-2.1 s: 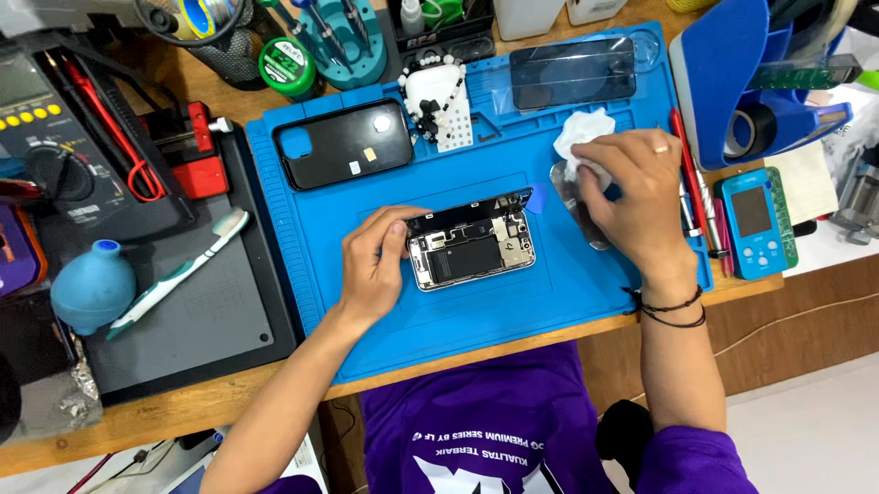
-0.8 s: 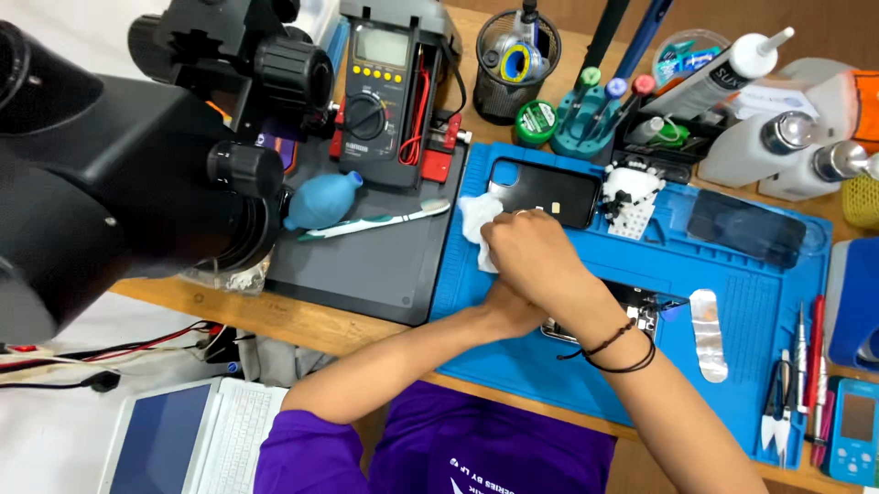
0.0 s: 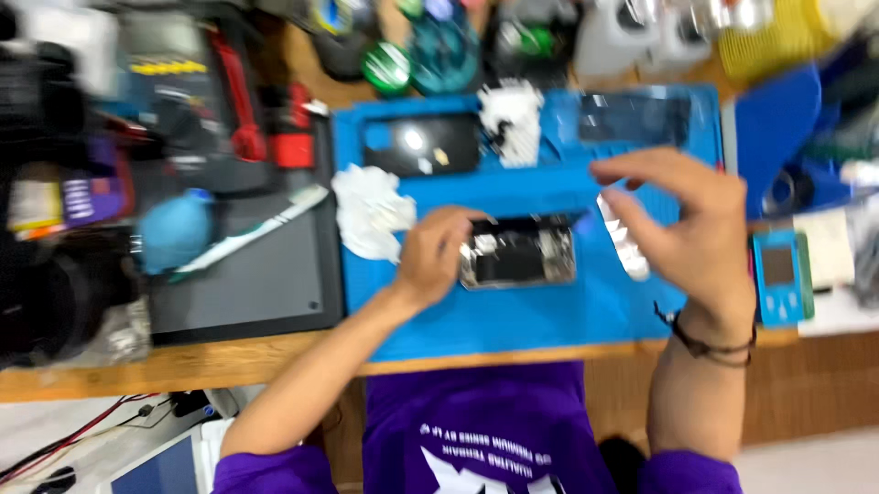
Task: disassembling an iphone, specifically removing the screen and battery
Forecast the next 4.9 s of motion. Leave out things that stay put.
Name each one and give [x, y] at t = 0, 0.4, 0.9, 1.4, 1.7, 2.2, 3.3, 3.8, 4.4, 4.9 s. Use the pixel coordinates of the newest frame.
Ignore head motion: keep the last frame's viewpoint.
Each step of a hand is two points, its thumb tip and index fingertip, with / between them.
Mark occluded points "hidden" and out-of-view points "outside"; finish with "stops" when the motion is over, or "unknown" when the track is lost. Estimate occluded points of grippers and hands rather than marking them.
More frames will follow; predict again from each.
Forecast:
opened iPhone: [518, 252] [530, 248] [528, 247] [527, 240] [530, 238] [531, 238] [530, 256] [562, 271] [558, 267] [548, 265]
left hand: [467, 224]/[491, 225] [465, 215]/[494, 219] [471, 211]/[500, 215] [469, 212]/[499, 216] [469, 214]/[496, 218] [473, 215]/[496, 219] [490, 295]/[482, 236] [523, 306]/[522, 238] [510, 304]/[513, 249] [513, 310]/[511, 248]
right hand: [582, 204]/[576, 178] [608, 206]/[596, 199] [596, 212]/[584, 208] [598, 211]/[583, 212] [600, 210]/[587, 212] [597, 216]/[581, 214] [563, 295]/[635, 192] [601, 333]/[742, 207] [597, 320]/[700, 216] [593, 314]/[674, 219]

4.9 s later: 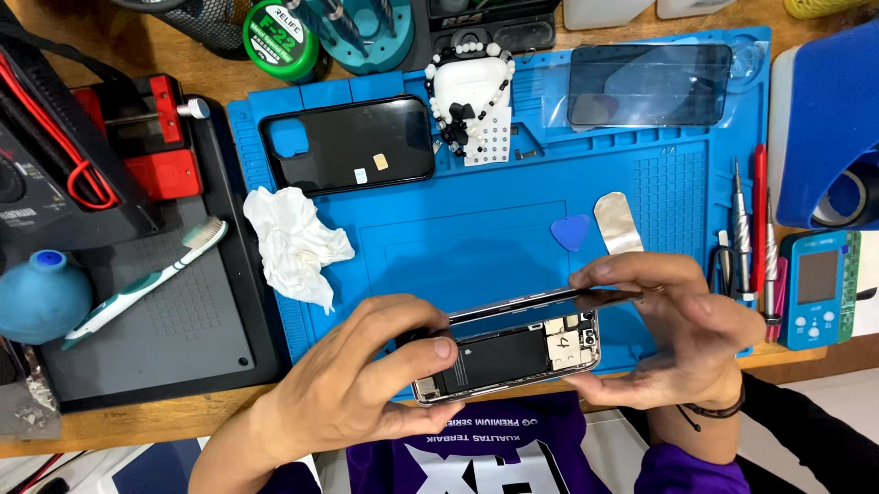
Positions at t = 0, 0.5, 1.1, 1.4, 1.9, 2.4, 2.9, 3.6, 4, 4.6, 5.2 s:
opened iPhone: [504, 346] [509, 338] [513, 329] [513, 328] [511, 336] [512, 333] [503, 320] [504, 288] [506, 298] [493, 302] [487, 327]
left hand: [463, 400]/[445, 342] [464, 384]/[450, 342] [463, 373]/[446, 329] [462, 370]/[451, 337] [465, 383]/[448, 328] [463, 374]/[440, 320] [463, 364]/[437, 293] [478, 342]/[471, 250] [452, 285]/[464, 271] [442, 280]/[460, 263] [439, 294]/[458, 281]
right hand: [572, 387]/[685, 302] [565, 357]/[562, 341] [560, 351]/[546, 350] [566, 348]/[546, 346] [564, 364]/[549, 349] [564, 358]/[552, 344] [557, 353]/[584, 317] [539, 336]/[578, 207] [563, 269]/[542, 252] [561, 259]/[536, 247] [523, 313]/[500, 284]

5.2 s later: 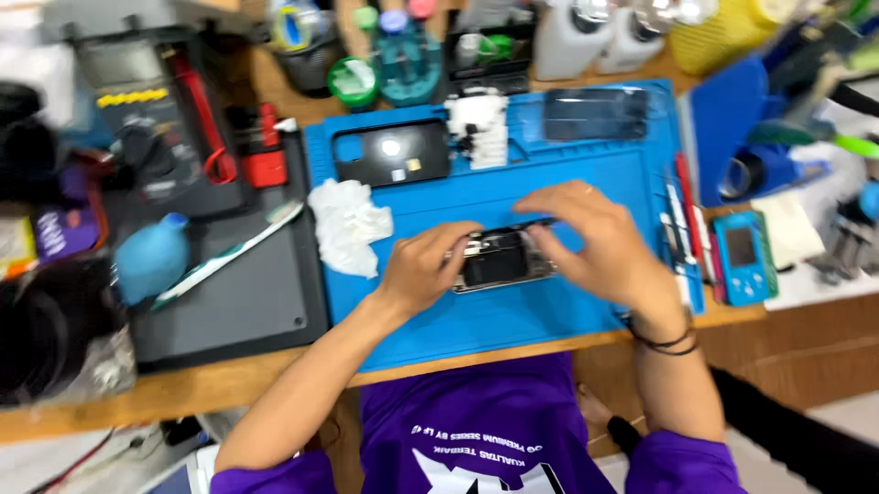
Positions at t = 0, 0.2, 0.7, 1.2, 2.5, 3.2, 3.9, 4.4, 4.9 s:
opened iPhone: [503, 257] [512, 247] [510, 235] [508, 240] [547, 236] [521, 246] stops
silver precision screwdriver with black cap: hidden hidden hidden hidden [599, 241] [557, 253] [543, 250] hidden hidden
left hand: [465, 245]/[478, 235] [468, 234]/[482, 223] [459, 223]/[465, 206] [463, 221]/[469, 208] [502, 214]/[514, 204] [476, 231]/[497, 224] stops
right hand: [528, 231]/[512, 211] [558, 253]/[549, 236] [734, 271]/[735, 255] [743, 251]/[770, 249] [618, 241]/[627, 234] [561, 257]/[559, 248] [556, 253]/[557, 247] [517, 250]/[561, 255] [564, 252]/[524, 262]

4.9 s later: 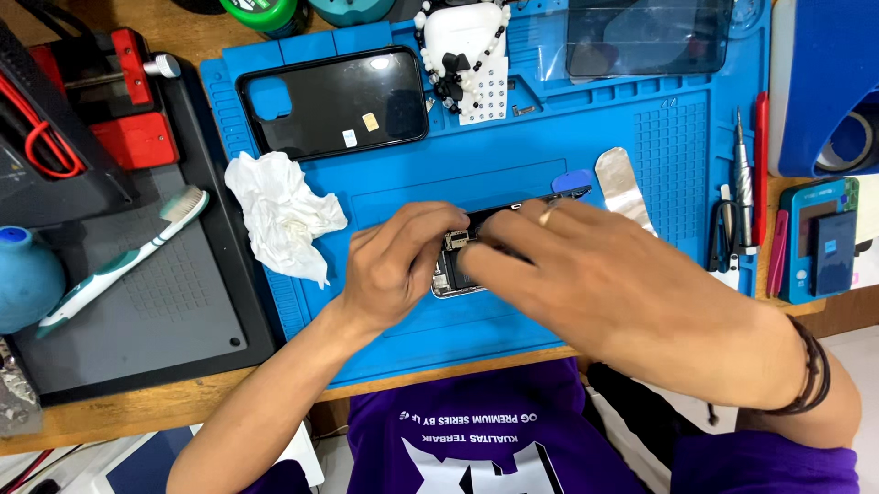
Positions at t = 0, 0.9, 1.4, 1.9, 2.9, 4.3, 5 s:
opened iPhone: [492, 251] [493, 253] [495, 253] [498, 252] [512, 243] [515, 254] [504, 252]
silver precision screwdriver with black cap: hidden hidden hidden hidden [691, 222] hidden [683, 187]
right hand: [557, 273]/[499, 293] [558, 239]/[525, 264] [558, 253]/[525, 261] [548, 268]/[524, 262] [710, 240]/[723, 221] [661, 224]/[686, 153] [683, 215]/[699, 174]

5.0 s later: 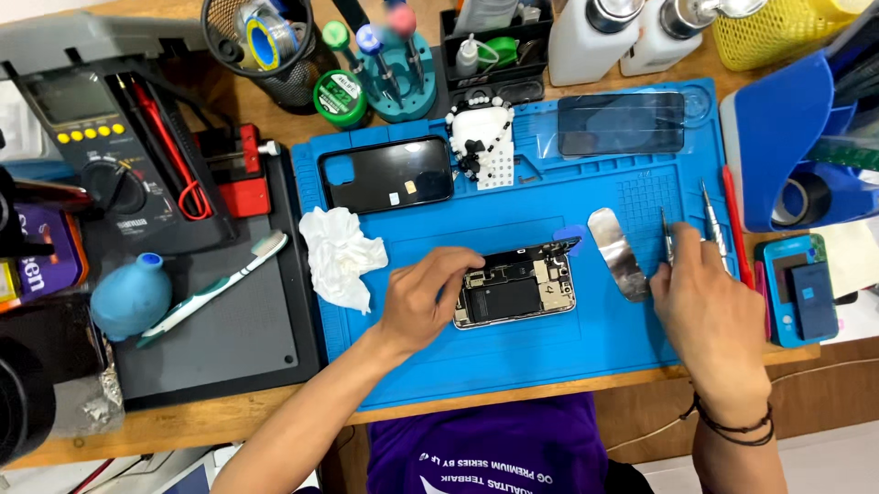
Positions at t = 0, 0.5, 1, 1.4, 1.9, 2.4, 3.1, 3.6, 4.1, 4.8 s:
silver precision screwdriver with black cap: [668, 242] [660, 260] stops
black-handled thread snips: [715, 280] [715, 280] [715, 280] [715, 309] [680, 302] stops
long silver tweezers: hidden hidden hidden [722, 289] [728, 314] [716, 343] [592, 298] [582, 289] [580, 284] [581, 281]
left hand: [459, 266]/[477, 261] [462, 263]/[477, 261] [463, 270]/[472, 266] [453, 265]/[458, 260] [452, 263]/[461, 259] [464, 261]/[483, 265] stops
right hand: [668, 264]/[677, 230] [741, 276]/[747, 245] [759, 314]/[753, 303] [754, 337]/[731, 317] [727, 330]/[729, 327] [664, 340]/[671, 326] [568, 294]/[558, 283] [566, 288]/[560, 274] stops

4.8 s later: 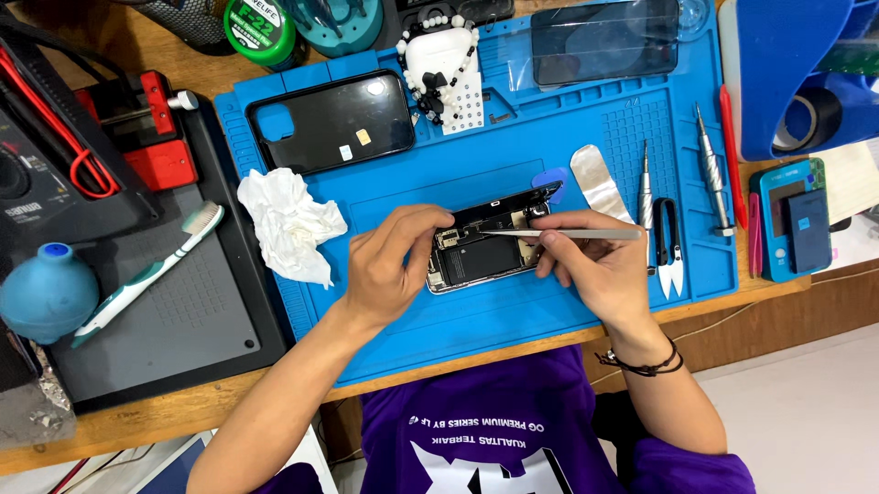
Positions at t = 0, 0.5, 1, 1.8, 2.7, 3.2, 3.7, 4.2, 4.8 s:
opened iPhone: [488, 244] [491, 246] [492, 244] [490, 244] [494, 242] [505, 241] [506, 245] [506, 246] [496, 242]
long silver tweezers: [563, 233] [561, 216] [564, 216] [562, 216] [564, 216] [620, 221] [744, 161] [734, 145] [727, 241]
small metal connector bracket: hidden hidden hidden [474, 231] [477, 236] [528, 236] [655, 153] [647, 130] [621, 129]
left hand: [429, 220]/[453, 218] [428, 223]/[455, 223] [437, 224]/[462, 229] [433, 221]/[452, 229] [431, 221]/[446, 243] [444, 222]/[455, 242] [446, 232]/[449, 240] [449, 231]/[450, 236] [433, 229]/[449, 240]
right hand: [545, 236]/[537, 221] [547, 221]/[536, 209] [547, 221]/[537, 209] [546, 221]/[535, 208] [550, 221]/[538, 211] [615, 224]/[600, 213] [744, 164]/[729, 148] [724, 133]/[713, 126] [841, 282]/[717, 219]

